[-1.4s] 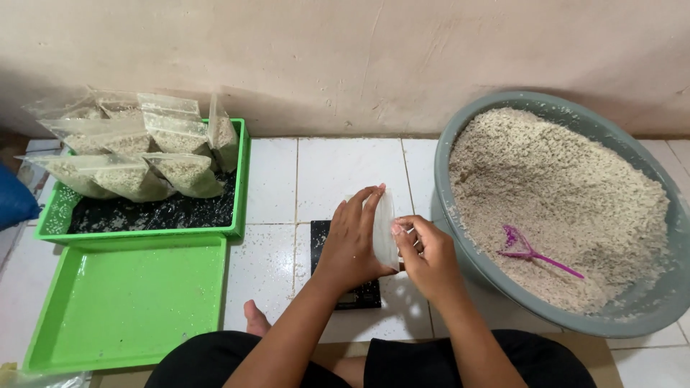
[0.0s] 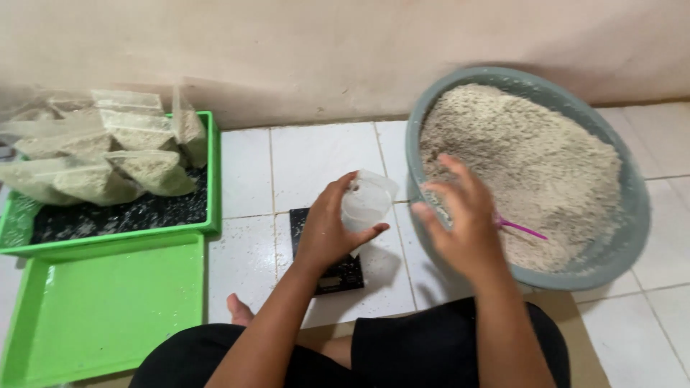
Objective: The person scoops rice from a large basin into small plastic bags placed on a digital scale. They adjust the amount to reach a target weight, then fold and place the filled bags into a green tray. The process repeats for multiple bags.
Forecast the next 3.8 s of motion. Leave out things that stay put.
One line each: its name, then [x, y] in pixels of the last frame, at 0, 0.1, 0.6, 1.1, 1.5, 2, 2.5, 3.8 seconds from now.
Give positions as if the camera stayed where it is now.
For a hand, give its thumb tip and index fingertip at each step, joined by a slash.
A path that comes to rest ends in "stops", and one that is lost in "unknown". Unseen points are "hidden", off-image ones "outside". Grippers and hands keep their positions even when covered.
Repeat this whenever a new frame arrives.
small clear plastic bag: [365, 205] [364, 205] [353, 212] [349, 232] [406, 235] [366, 202] [362, 203] [369, 214]
magenta plastic scoop: [511, 225] [511, 225] [511, 225] [511, 225] [511, 225] [511, 225] [495, 216] [630, 175]
left hand: [385, 230]/[354, 172] [384, 226]/[349, 171] [381, 229]/[336, 176] [383, 250]/[325, 190] [460, 265]/[358, 176] [398, 224]/[351, 163] [387, 227]/[353, 163] [391, 247]/[359, 180]
right hand: [417, 205]/[426, 191] [481, 199]/[492, 188] [536, 233]/[543, 218] [527, 227]/[537, 214] [536, 224]/[540, 215] [489, 158]/[506, 158] [501, 226]/[519, 231] [630, 203]/[638, 190]

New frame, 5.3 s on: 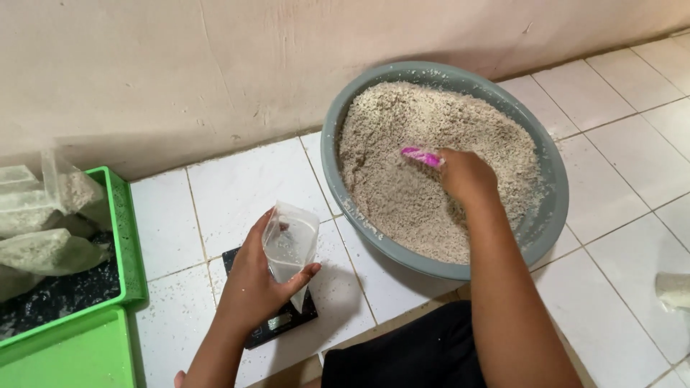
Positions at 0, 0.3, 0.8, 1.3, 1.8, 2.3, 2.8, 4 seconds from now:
magenta plastic scoop: [427, 158] [393, 178] [399, 189] [384, 180] [402, 197] [416, 190] [421, 216] [394, 208]
right hand: [450, 176]/[433, 171] [418, 193]/[405, 174] [422, 194]/[404, 193] [403, 189]/[390, 189] [426, 202]/[410, 200] [446, 196]/[430, 187] [459, 219]/[444, 210] [429, 212]/[414, 204]

